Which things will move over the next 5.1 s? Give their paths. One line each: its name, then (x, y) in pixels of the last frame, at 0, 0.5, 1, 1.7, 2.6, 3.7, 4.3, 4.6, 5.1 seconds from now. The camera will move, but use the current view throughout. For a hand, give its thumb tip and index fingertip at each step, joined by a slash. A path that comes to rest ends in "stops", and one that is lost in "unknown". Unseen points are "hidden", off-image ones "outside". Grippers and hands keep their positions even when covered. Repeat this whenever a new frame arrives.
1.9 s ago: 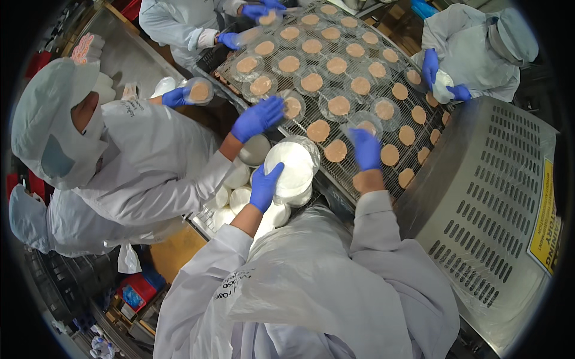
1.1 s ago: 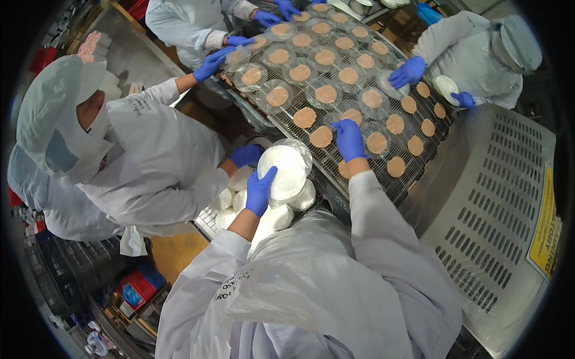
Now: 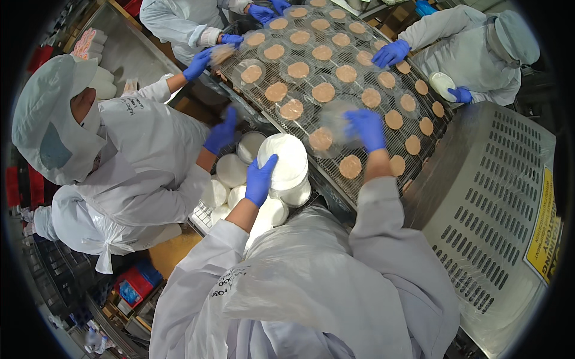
stack of round white plastic sheets: (283, 162) (300, 170) (313, 185) (326, 200) (353, 202) (361, 225) (367, 226) (375, 233) (366, 246)
clear round plastic sheet: (341, 121) (375, 143) (375, 143) (375, 143) (375, 143) hidden hidden hidden hidden
left hand: (275, 157)/(273, 153) (294, 167)/(290, 162) (303, 185)/(298, 178) (320, 199)/(314, 193) (347, 203)/(342, 195) (358, 228)/(352, 220) (364, 228)/(357, 221) (372, 234)/(366, 226) (362, 250)/(356, 242)
right hand: (349, 119)/(349, 114) (336, 147)/(334, 143) (420, 134)/(418, 131) (406, 152)/(406, 142) (415, 165)/(414, 155) (437, 172)/(436, 170) (435, 194)/(436, 191) (389, 223)/(392, 214) (404, 223)/(402, 212)

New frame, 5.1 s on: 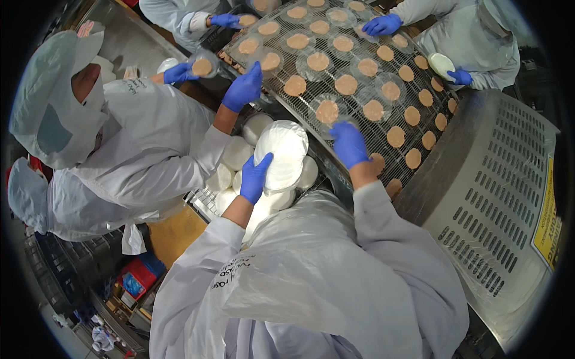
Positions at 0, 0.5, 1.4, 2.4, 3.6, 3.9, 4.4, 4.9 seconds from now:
stack of round white plastic sheets: (281, 154) (295, 166) (311, 165) (323, 190) (363, 206) (364, 216) (375, 225) (374, 234)
clear round plastic sheet: hidden hidden hidden hidden (404, 198) (454, 175) (447, 181) (447, 181)
left hand: (272, 155)/(270, 152) (290, 162)/(286, 157) (304, 163)/(299, 159) (315, 191)/(310, 184) (356, 210)/(350, 202) (355, 221)/(348, 213) (370, 229)/(363, 220) (369, 239)/(361, 230)
right hand: (337, 135)/(333, 121) (388, 115)/(385, 114) (396, 108)/(395, 103) (371, 173)/(367, 165) (402, 178)/(400, 173) (442, 166)/(444, 157) (400, 195)/(399, 190) (430, 199)/(430, 192)

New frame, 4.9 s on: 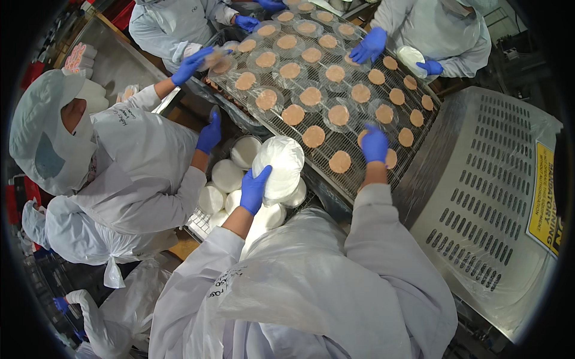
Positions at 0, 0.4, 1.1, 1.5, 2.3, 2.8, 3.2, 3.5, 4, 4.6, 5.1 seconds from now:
stack of round white plastic sheets: (279, 167) (285, 179) (292, 200) (304, 204) (312, 221) (323, 226) (343, 233) (345, 237) (367, 249) (371, 252) (375, 255)
clear round plastic sheet: hidden hidden hidden (375, 156) (349, 141) (349, 141) (349, 141) (349, 141) hidden hidden hidden
left hand: (268, 168)/(266, 165) (273, 179)/(271, 174) (283, 199)/(279, 193) (297, 205)/(293, 198) (306, 222)/(300, 215) (318, 228)/(312, 220) (339, 234)/(332, 226) (340, 240)/(335, 232) (365, 247)/(358, 239) (368, 251)/(362, 244) (373, 253)/(365, 247)
right hand: (363, 134)/(363, 128) (335, 143)/(328, 133) (393, 133)/(392, 128) (385, 160)/(386, 156) (353, 181)/(350, 172) (373, 200)/(372, 191) (381, 196)/(376, 190) (421, 175)/(420, 170) (390, 209)/(388, 206) (403, 228)/(403, 220) (405, 229)/(399, 224)

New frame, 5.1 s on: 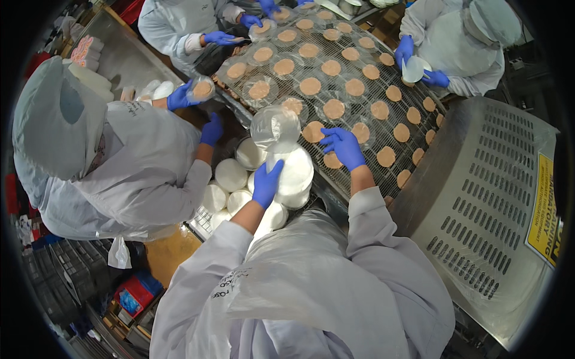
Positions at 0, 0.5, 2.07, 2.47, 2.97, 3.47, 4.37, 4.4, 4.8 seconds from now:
stack of round white plastic sheets: (290, 170) (269, 153) (320, 195) (369, 156) (397, 176) (402, 161) (406, 170) stops
left hand: (281, 161)/(277, 159) (259, 147)/(256, 143) (311, 191)/(308, 186) (362, 154)/(356, 150) (390, 171)/(381, 166) (398, 165)/(388, 158) (398, 175)/(387, 168) stops
right hand: (328, 138)/(321, 131) (293, 140)/(285, 129) (408, 98)/(407, 92) (379, 140)/(377, 131) (448, 98)/(447, 90) (409, 139)/(405, 131) (455, 102)/(450, 95) (448, 108)/(442, 98) (424, 133)/(417, 127)

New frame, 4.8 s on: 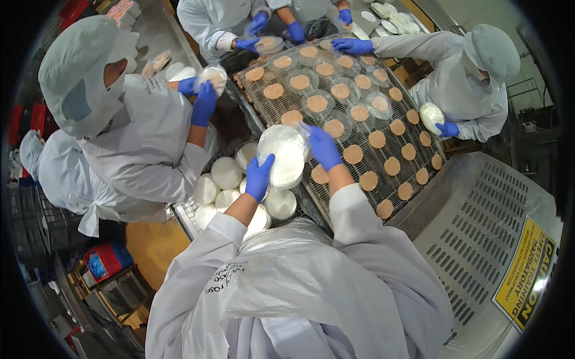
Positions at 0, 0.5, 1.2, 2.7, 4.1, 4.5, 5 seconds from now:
stack of round white plastic sheets: (281, 156) (290, 166) (291, 169) (268, 175) (284, 182) (301, 176) (296, 182)
left hand: (273, 156)/(271, 154) (280, 165)/(279, 161) (283, 167)/(283, 163) (263, 172)/(262, 168) (276, 180)/(277, 175) (294, 176)/(294, 169) (287, 179)/(287, 173)
right hand: (310, 135)/(308, 131) (346, 138)/(343, 134) (309, 142)/(311, 137) (332, 113)/(328, 105) (383, 144)/(385, 140) (325, 166)/(328, 156) (338, 144)/(338, 141)

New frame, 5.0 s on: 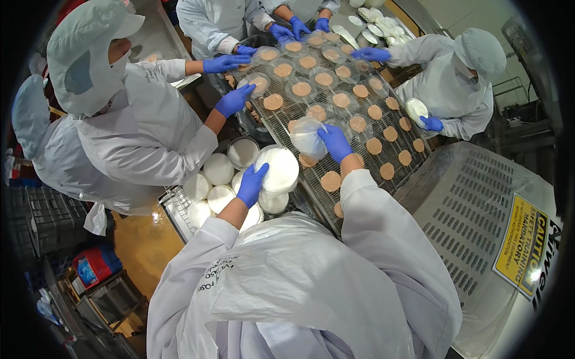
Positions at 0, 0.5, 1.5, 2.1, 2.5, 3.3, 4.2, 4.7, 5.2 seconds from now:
stack of round white plastic sheets: (277, 169) (275, 172) (274, 171) (274, 171) (283, 172) (289, 194) (292, 183) (280, 187) (281, 191)
clear round plastic sheet: (309, 137) (369, 139) hidden hidden hidden hidden hidden hidden hidden
left hand: (267, 164)/(267, 161) (264, 167)/(264, 163) (265, 167)/(265, 164) (265, 168)/(265, 164) (273, 167)/(275, 162) (279, 189)/(279, 184) (282, 180)/(280, 174) (270, 183)/(268, 178) (274, 184)/(271, 180)
right hand: (319, 127)/(318, 127) (360, 141)/(362, 133) (322, 134)/(319, 125) (367, 159)/(370, 147) (292, 163)/(295, 153) (315, 155)/(312, 146) (307, 159)/(305, 153) (315, 163)/(315, 155) (355, 152)/(359, 147)

